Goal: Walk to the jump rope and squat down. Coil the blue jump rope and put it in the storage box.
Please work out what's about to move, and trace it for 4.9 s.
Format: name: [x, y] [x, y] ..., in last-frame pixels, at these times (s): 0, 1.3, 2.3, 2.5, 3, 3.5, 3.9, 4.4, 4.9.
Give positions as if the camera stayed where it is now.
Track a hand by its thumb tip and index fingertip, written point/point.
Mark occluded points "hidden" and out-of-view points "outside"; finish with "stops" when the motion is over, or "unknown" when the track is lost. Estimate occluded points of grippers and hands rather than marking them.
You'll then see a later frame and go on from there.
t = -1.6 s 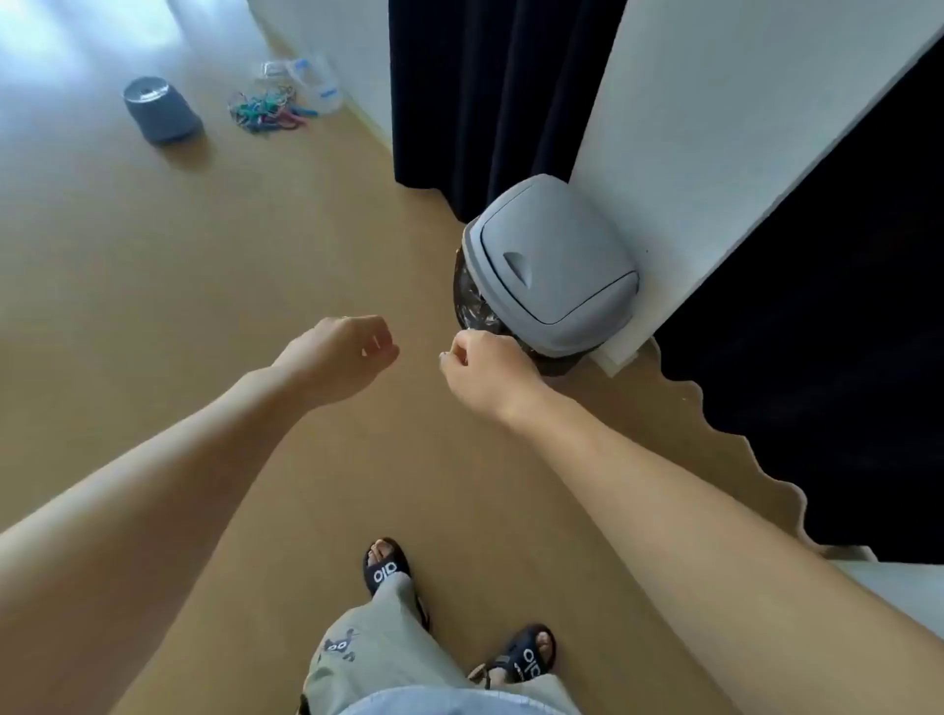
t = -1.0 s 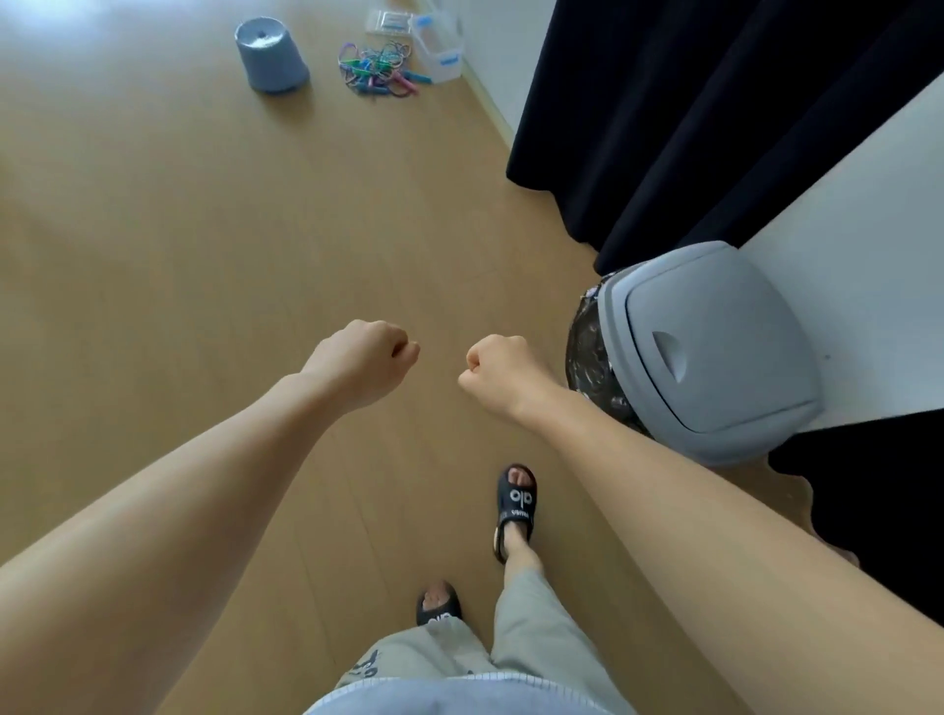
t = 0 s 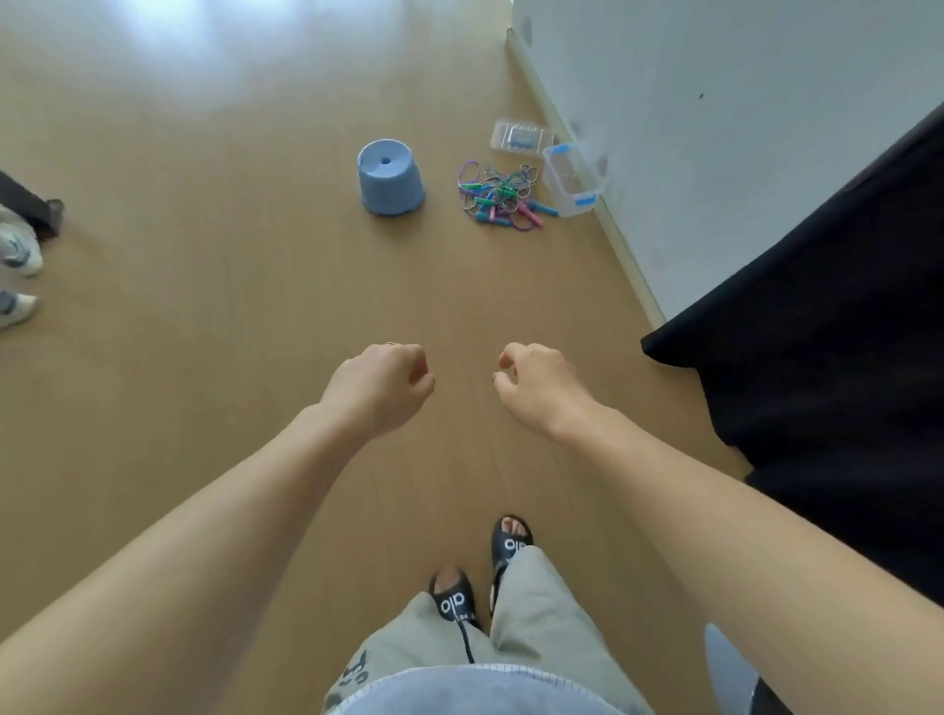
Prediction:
blue jump rope with green handles: [501, 192] [501, 192] [501, 192] [501, 192] [501, 192] [506, 184] [509, 147] [517, 103] [543, 84]
left hand: [424, 372]/[418, 386] outside outside outside [522, 77]/[527, 81] [512, 145]/[521, 149] [511, 121]/[532, 117] [510, 83]/[507, 79] [535, 61]/[527, 64]
right hand: [504, 370]/[504, 369] outside outside outside [530, 101]/[529, 105] [517, 160]/[511, 160] [524, 117]/[525, 116] [521, 93]/[519, 97] [519, 94]/[519, 96]

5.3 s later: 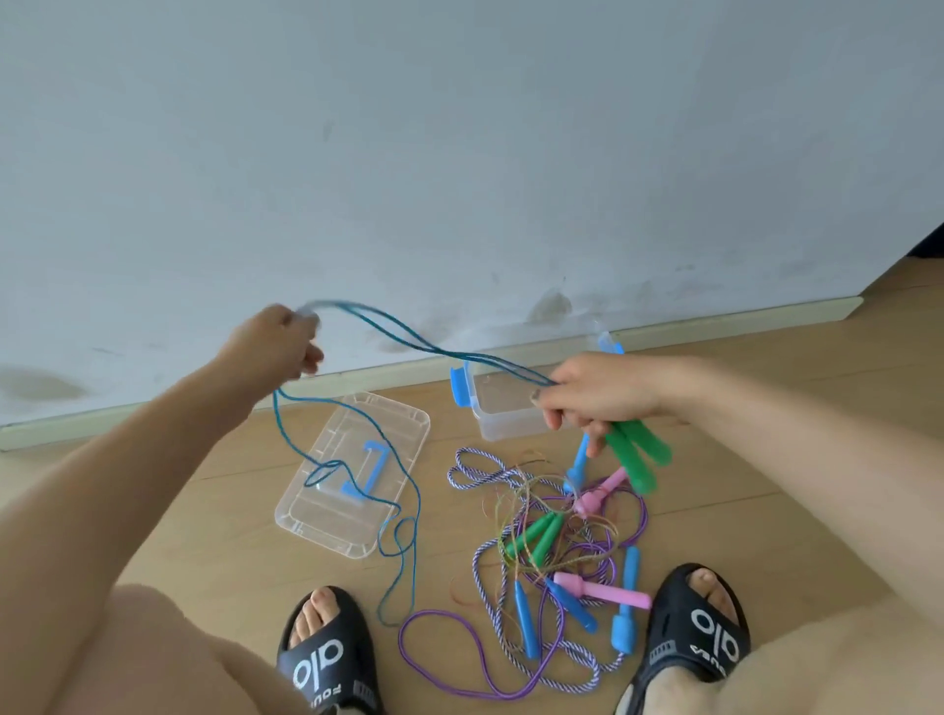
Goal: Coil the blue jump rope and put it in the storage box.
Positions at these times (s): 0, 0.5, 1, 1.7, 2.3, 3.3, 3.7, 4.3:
blue jump rope with green handles: [479, 361] [496, 391] [458, 369] [447, 364] [452, 359] [465, 386] [508, 391] [444, 336]
left hand: [317, 315]/[317, 334] [528, 401]/[517, 390] [494, 382]/[459, 396] [471, 381]/[443, 378] [476, 365]/[435, 376] [496, 416]/[434, 381] [535, 411]/[500, 402] [461, 336]/[410, 369]
right hand: [536, 401]/[555, 424] [501, 313]/[496, 313] [470, 336]/[467, 348] [470, 336]/[503, 320] [465, 316]/[495, 355] [485, 387]/[505, 407] [502, 344]/[527, 352] [484, 363]/[508, 404]

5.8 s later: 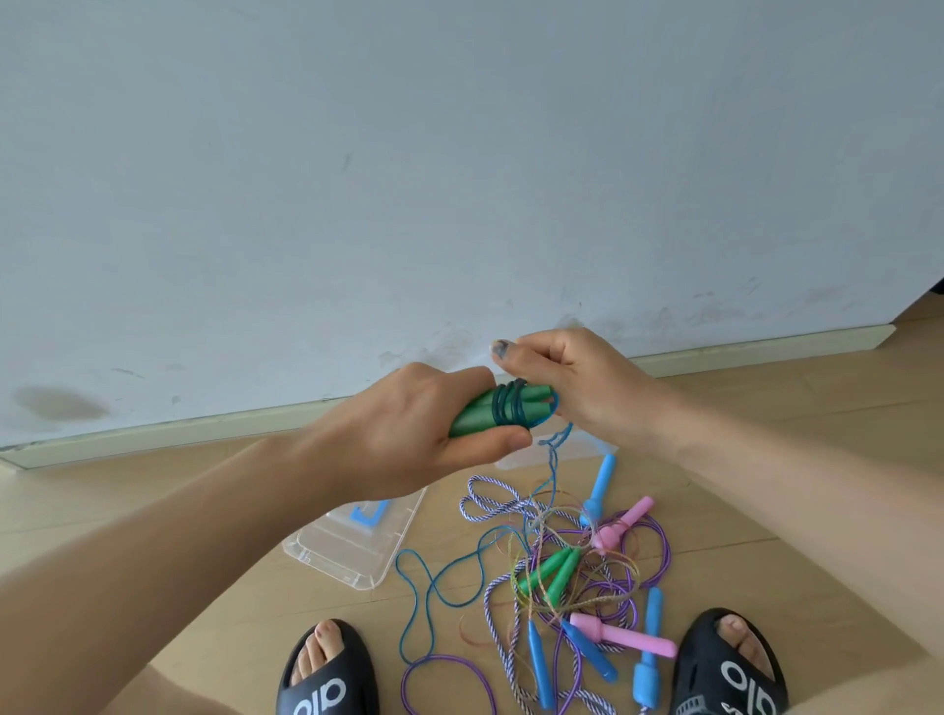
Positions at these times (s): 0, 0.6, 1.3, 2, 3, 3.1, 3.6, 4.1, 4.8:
blue jump rope with green handles: [501, 408] [471, 370] [529, 436] [474, 369] [527, 428] [519, 424] [457, 382] [520, 443] [527, 427]
left hand: [526, 436]/[464, 427] [441, 399]/[433, 400] [478, 432]/[481, 416] [442, 394]/[432, 396] [502, 446]/[504, 423] [493, 447]/[507, 427] [430, 385]/[405, 390] [469, 440]/[466, 433] [489, 434]/[488, 394]
right hand: [485, 348]/[545, 387] [502, 403]/[514, 442] [483, 362]/[555, 381] [487, 401]/[530, 437] [479, 381]/[523, 414] [497, 418]/[523, 426] [471, 417]/[518, 474] [478, 369]/[551, 400] [502, 407]/[533, 416]

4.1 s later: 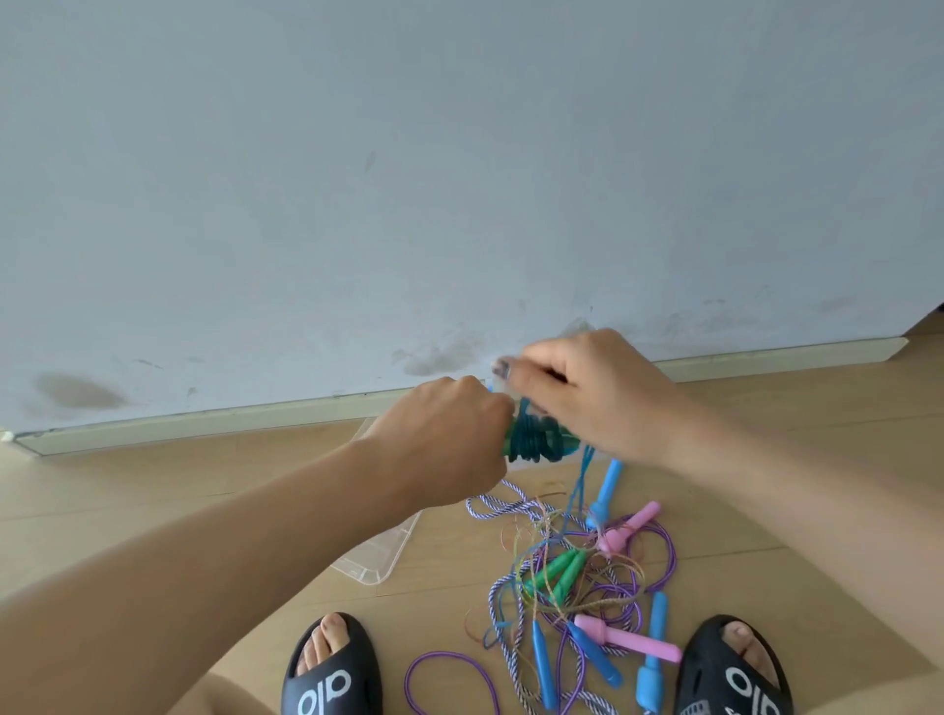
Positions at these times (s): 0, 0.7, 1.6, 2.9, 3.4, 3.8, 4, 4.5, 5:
blue jump rope with green handles: [535, 436] [543, 421] [533, 431] [535, 424] [484, 381] [517, 416] [540, 435] [515, 380] [509, 443]
left hand: [484, 433]/[481, 426] [507, 426]/[507, 386] [497, 422]/[516, 399] [502, 432]/[510, 428] [446, 400]/[449, 407] [472, 412]/[474, 412] [494, 424]/[494, 420] [483, 401]/[470, 408] [470, 425]/[471, 426]
right hand: [497, 362]/[567, 395] [517, 403]/[548, 411] [516, 358]/[593, 374] [508, 360]/[572, 395] [492, 416]/[527, 471] [496, 352]/[560, 390] [499, 365]/[567, 390] [517, 428]/[537, 459] [483, 399]/[557, 420]

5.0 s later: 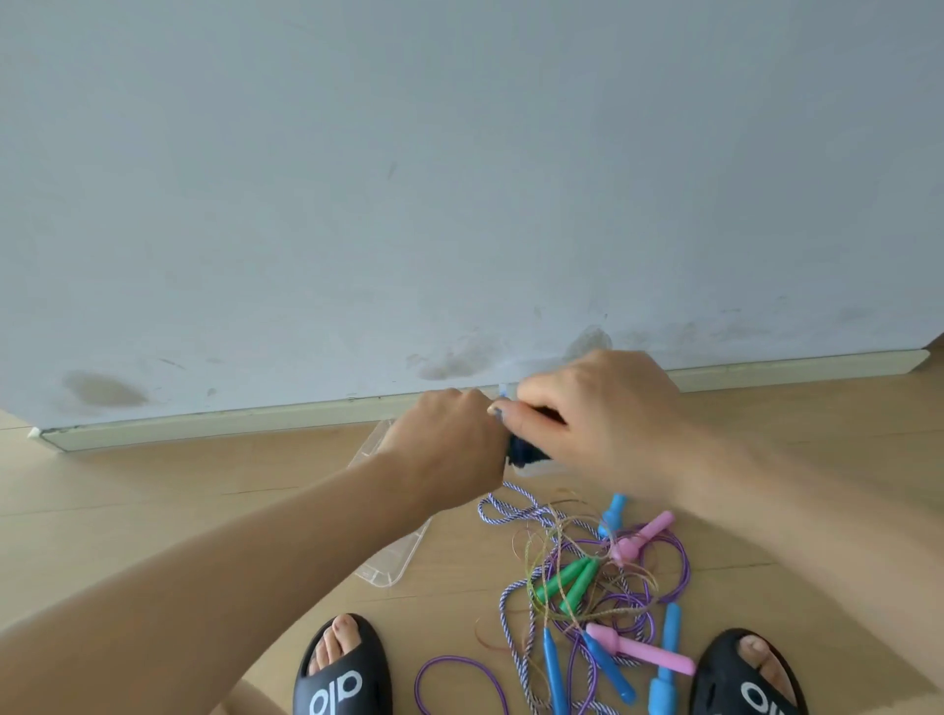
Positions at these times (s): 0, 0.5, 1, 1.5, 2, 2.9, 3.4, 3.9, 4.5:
blue jump rope with green handles: [527, 447] [584, 452] [530, 394] [514, 401] [560, 450] [545, 400] [547, 392] [554, 425] [553, 428]
left hand: [488, 429]/[488, 430] [553, 460]/[550, 408] [508, 408]/[523, 388] [497, 418]/[501, 417] [603, 501]/[567, 468] [557, 410]/[560, 368] [557, 400]/[558, 374] [563, 428]/[551, 399] [580, 416]/[551, 417]
right hand: [503, 402]/[576, 424] [528, 402]/[571, 418] [539, 419]/[561, 431] [558, 404]/[543, 413] [548, 380]/[574, 408] [549, 358]/[564, 378] [560, 356]/[606, 372] [575, 349]/[555, 352] [581, 370]/[585, 367]

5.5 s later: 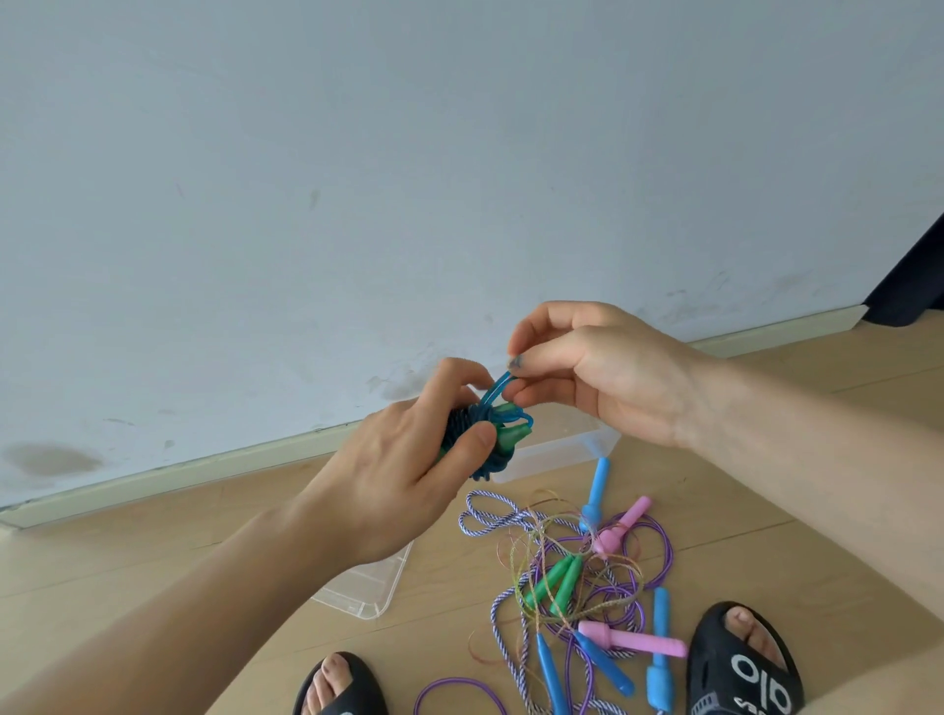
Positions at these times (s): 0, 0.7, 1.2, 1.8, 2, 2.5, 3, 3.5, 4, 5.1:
blue jump rope with green handles: [484, 433] [469, 403] [477, 413] [468, 408] [465, 408] [463, 406] [464, 415] [473, 415] [477, 409] [473, 406]
left hand: [489, 422]/[496, 400] [452, 388]/[478, 391] [473, 399]/[480, 385] [460, 390]/[471, 383] [457, 389]/[468, 381] [457, 388]/[465, 383] [458, 402]/[470, 399] [468, 399]/[474, 398] [467, 388]/[469, 397] [450, 374]/[457, 394]
right hand: [514, 372]/[509, 354] [505, 352]/[493, 351] [498, 374]/[494, 362] [499, 374]/[496, 383] [496, 386]/[493, 386] [500, 380]/[491, 389] [481, 397]/[480, 405] [493, 382]/[482, 402] [496, 381]/[493, 377] [489, 403]/[490, 388]

